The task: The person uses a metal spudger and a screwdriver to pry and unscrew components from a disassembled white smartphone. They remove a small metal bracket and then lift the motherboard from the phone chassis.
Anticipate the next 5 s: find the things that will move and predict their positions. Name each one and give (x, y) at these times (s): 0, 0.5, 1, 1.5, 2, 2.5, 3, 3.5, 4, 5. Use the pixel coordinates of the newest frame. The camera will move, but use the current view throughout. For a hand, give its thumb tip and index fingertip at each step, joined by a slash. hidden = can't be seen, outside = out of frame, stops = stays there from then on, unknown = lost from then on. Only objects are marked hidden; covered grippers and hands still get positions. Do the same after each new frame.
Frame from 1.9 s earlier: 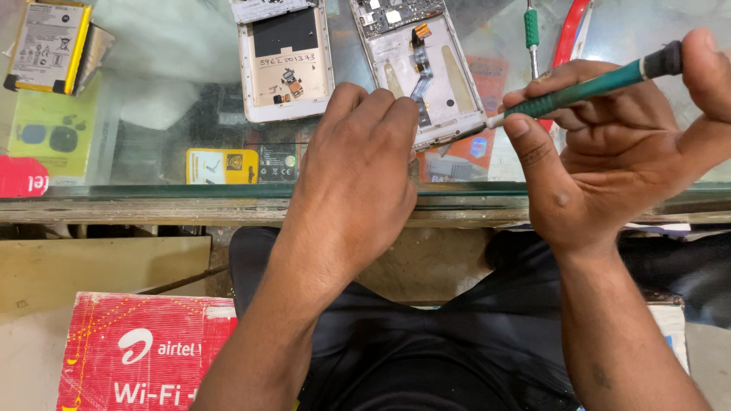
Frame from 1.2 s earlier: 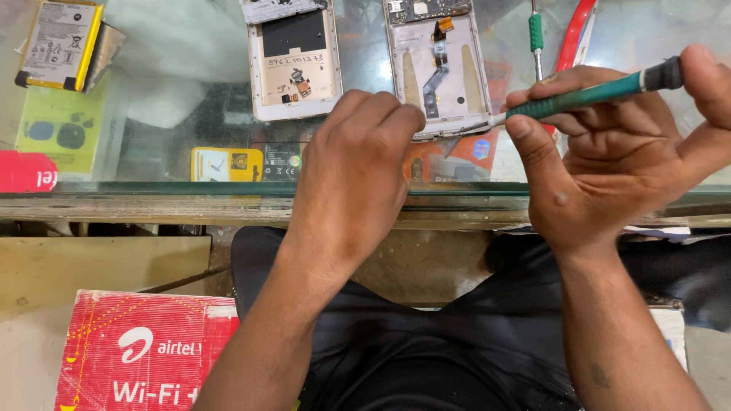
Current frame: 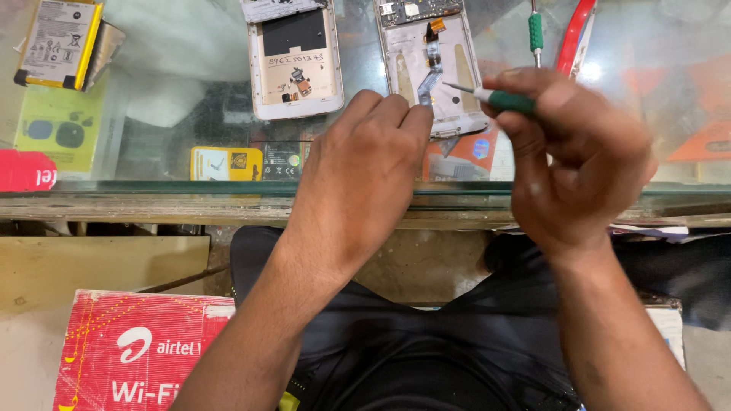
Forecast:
green precision screwdriver with black cap: (516, 104) (467, 119) (474, 129) (470, 126) stops
left hand: (404, 141)/(410, 132) (395, 149)/(401, 134) (423, 151)/(404, 128) (424, 146)/(420, 115) (422, 138)/(438, 118) (420, 144)/(415, 121) (404, 142)/(390, 139) (420, 142)/(400, 134) (432, 129)/(428, 126) (435, 149)/(431, 137)
right hand: (494, 123)/(550, 108) (477, 148)/(459, 127) (449, 159)/(442, 130) (448, 156)/(445, 130) (451, 156)/(450, 133) (447, 152)/(445, 128) stops

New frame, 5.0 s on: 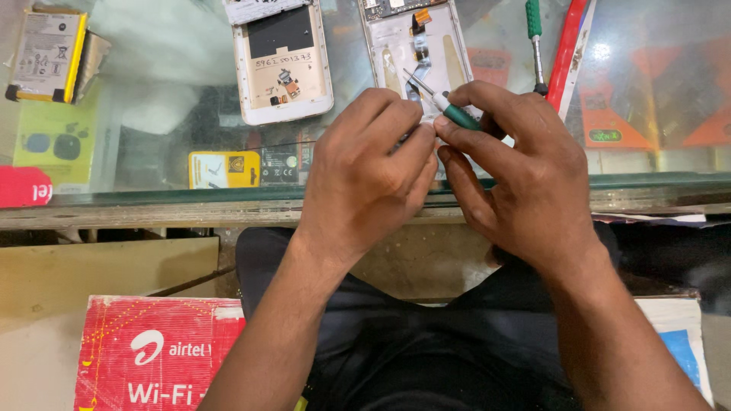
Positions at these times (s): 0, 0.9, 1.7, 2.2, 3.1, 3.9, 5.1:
green precision screwdriver with black cap: (463, 119) (462, 117) (462, 118) (462, 117) (461, 115) (601, 35) (539, 45)
left hand: (432, 148)/(426, 136) (426, 133)/(421, 134) (430, 145)/(426, 128) (428, 147)/(424, 134) (410, 151)/(411, 137) (417, 162)/(422, 119) (418, 163)/(423, 122)
right hand: (445, 152)/(441, 126) (448, 154)/(441, 125) (445, 151)/(441, 125) (448, 153)/(444, 128) (445, 151)/(443, 126) (578, 53)/(653, 3) (531, 66)/outside

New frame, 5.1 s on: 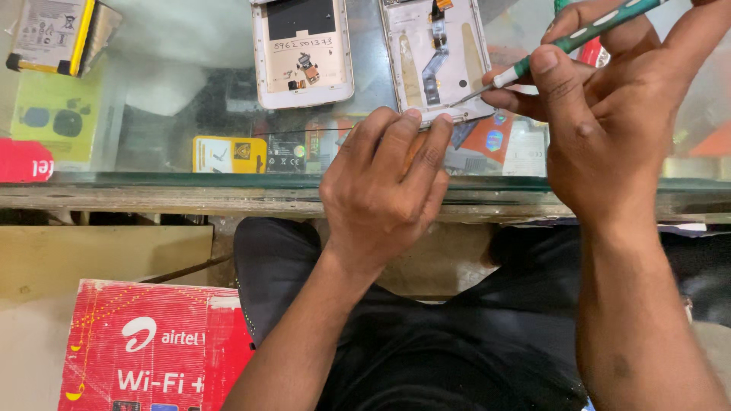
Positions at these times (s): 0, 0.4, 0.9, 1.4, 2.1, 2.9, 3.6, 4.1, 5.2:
green precision screwdriver with black cap: (565, 46) (596, 43) (536, 38) (535, 41) (515, 59) (484, 49) (500, 47) (493, 62) (472, 65)
left hand: (435, 159)/(444, 117) (427, 153)/(428, 119) (429, 151)/(430, 118) (426, 149)/(430, 117) (427, 149)/(430, 117) (428, 143)/(427, 121) stops
right hand: (556, 66)/outside (566, 56)/outside (522, 59)/outside (510, 75)/outside (483, 91)/outside (454, 119)/outside (467, 96)/outside (464, 92)/(565, 6) (450, 107)/(534, 28)

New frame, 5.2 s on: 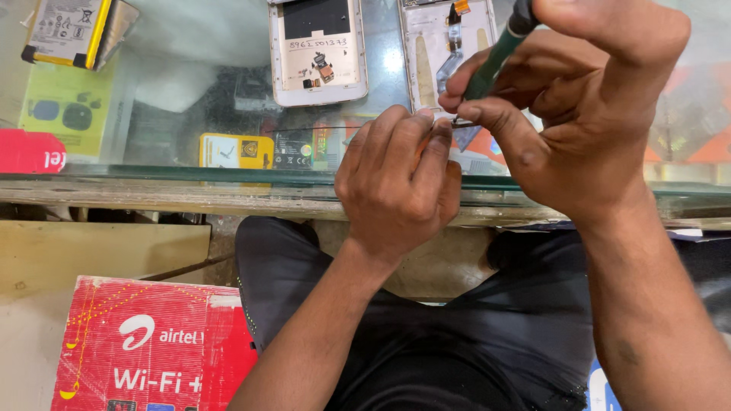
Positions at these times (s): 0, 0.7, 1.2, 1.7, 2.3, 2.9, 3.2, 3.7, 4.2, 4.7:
green precision screwdriver with black cap: (492, 64) (528, 57) (516, 60) (531, 47) (490, 67) (507, 47) (629, 57) (619, 63) (609, 68) (515, 69)
right hand: (466, 105)/(559, 28) (486, 103)/(565, 21) (484, 97)/(582, 16) (470, 108)/(618, 4) (476, 91)/(536, 17) (480, 92)/(568, 20) (551, 66)/(644, 24) (556, 65)/(586, 58) (542, 83)/(579, 58) (499, 104)/(574, 3)

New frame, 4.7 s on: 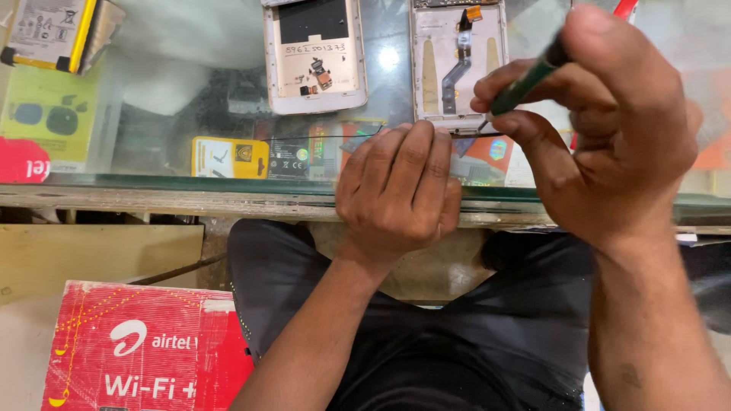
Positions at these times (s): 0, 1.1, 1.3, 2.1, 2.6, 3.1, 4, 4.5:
green precision screwdriver with black cap: (522, 87) (666, 102) (658, 108) (649, 87) (647, 70) (617, 117) (585, 175) (555, 178)
white phone chassis with motherboard and flex cable: (460, 53) (461, 48) (461, 48) (462, 47) (460, 58) (449, 59) (442, 60) (443, 60)
left hand: (441, 163)/(437, 128) (437, 186)/(439, 153) (470, 181)/(455, 128) (462, 171)/(458, 123) (462, 171)/(453, 134) (458, 171)/(452, 132) (457, 170)/(467, 119) (458, 169)/(468, 116)
right hand: (503, 119)/(589, 25) (689, 95)/(663, 99) (663, 104)/(647, 94) (613, 95)/(658, 60) (566, 94)/(604, 78) (539, 115)/(551, 121) (528, 132)/(518, 166) (512, 142)/(500, 162)

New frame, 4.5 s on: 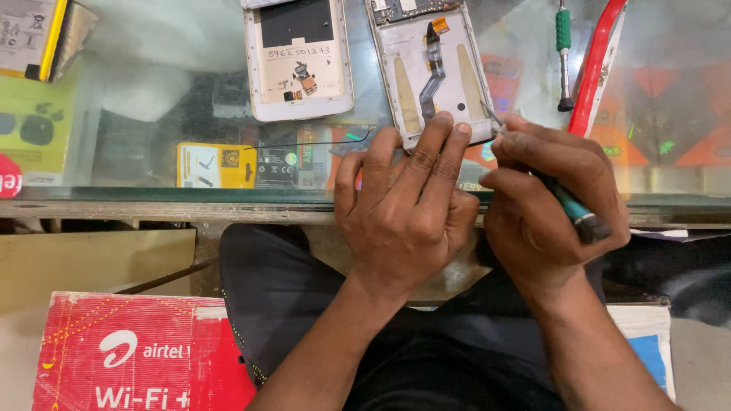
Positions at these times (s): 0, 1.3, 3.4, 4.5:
green precision screwdriver with black cap: (548, 185) (592, 163) hidden outside
left hand: (449, 175)/(458, 122) (486, 198)/(468, 191) (300, 214)/(280, 202) (281, 70)/(298, 63)
right hand: (504, 149)/(492, 169) (549, 167)/(577, 159) outside outside

